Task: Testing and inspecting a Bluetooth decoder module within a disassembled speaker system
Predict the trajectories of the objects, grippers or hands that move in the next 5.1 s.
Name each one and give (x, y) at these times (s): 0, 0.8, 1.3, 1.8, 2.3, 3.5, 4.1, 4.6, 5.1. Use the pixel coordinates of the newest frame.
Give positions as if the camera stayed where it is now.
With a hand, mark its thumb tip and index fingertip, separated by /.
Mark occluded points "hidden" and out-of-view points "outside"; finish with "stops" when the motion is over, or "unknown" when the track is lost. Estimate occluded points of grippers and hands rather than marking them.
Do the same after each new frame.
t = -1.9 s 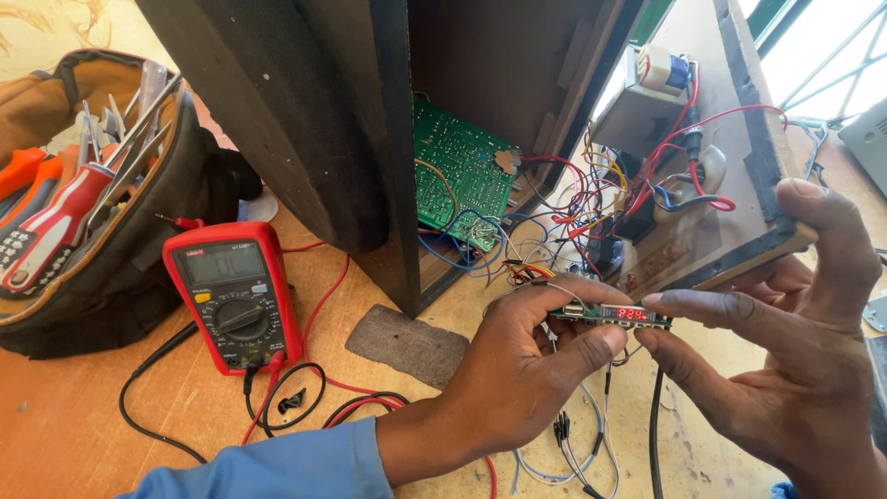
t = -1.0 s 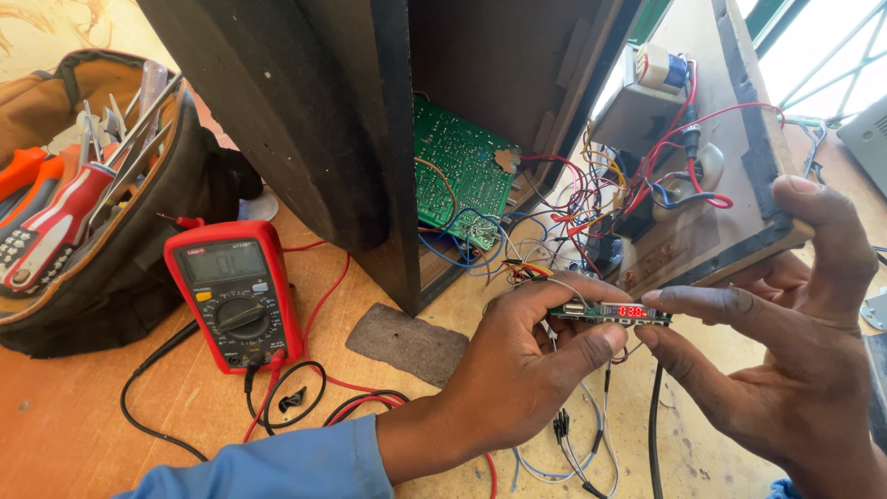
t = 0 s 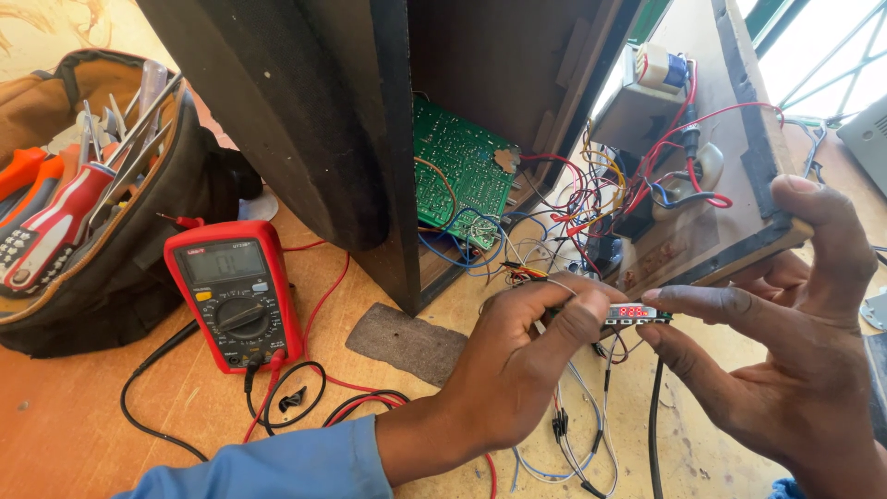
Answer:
left hand: (598, 292)/(632, 314) (582, 269)/(564, 280) (567, 274)/(568, 262) (564, 275)/(556, 278) (566, 287)/(562, 286) (554, 315)/(564, 300) stops

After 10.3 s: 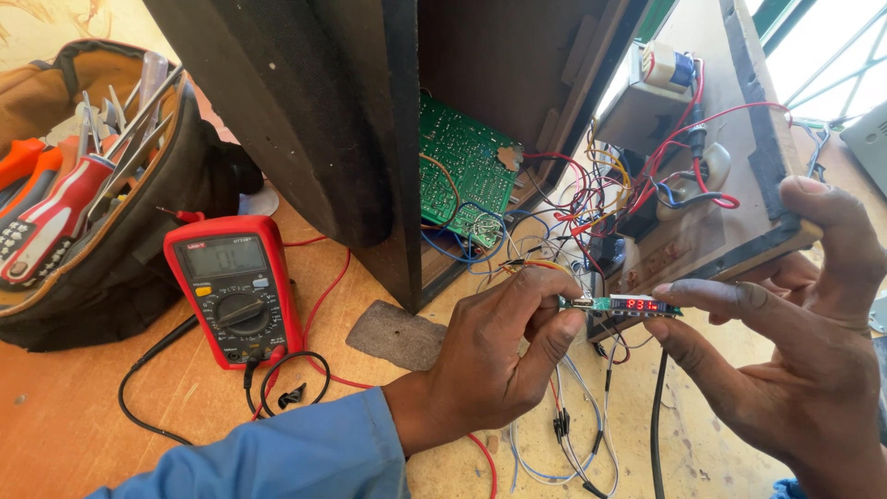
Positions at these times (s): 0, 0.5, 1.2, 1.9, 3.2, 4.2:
left hand: (572, 317)/(573, 295) (578, 315)/(583, 289) (578, 317)/(582, 291) (579, 315)/(584, 293) (581, 306)/(586, 284) (592, 317)/(602, 292)

